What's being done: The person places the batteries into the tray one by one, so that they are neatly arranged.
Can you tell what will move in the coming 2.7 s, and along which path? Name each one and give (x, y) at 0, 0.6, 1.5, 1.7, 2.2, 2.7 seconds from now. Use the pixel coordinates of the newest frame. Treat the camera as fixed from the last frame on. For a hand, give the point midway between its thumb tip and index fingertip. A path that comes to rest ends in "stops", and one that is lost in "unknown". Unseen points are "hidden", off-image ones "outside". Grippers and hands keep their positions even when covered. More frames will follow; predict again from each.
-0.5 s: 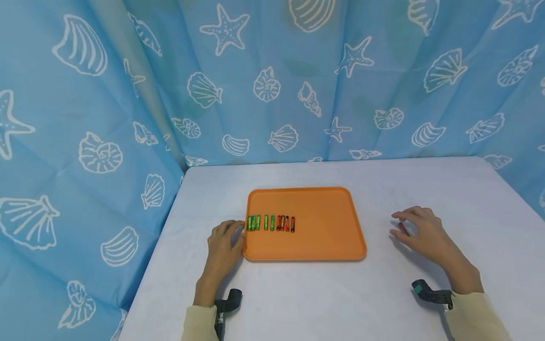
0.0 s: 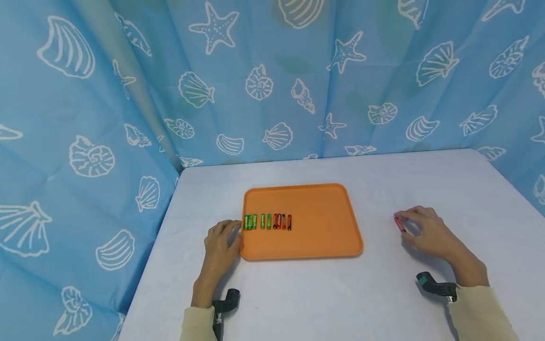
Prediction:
red battery with black end: (399, 224) (395, 221) (351, 213) (337, 214) (314, 218) (302, 219)
right hand: (398, 223) (393, 221) (351, 215) (338, 214) (316, 218) (303, 219)

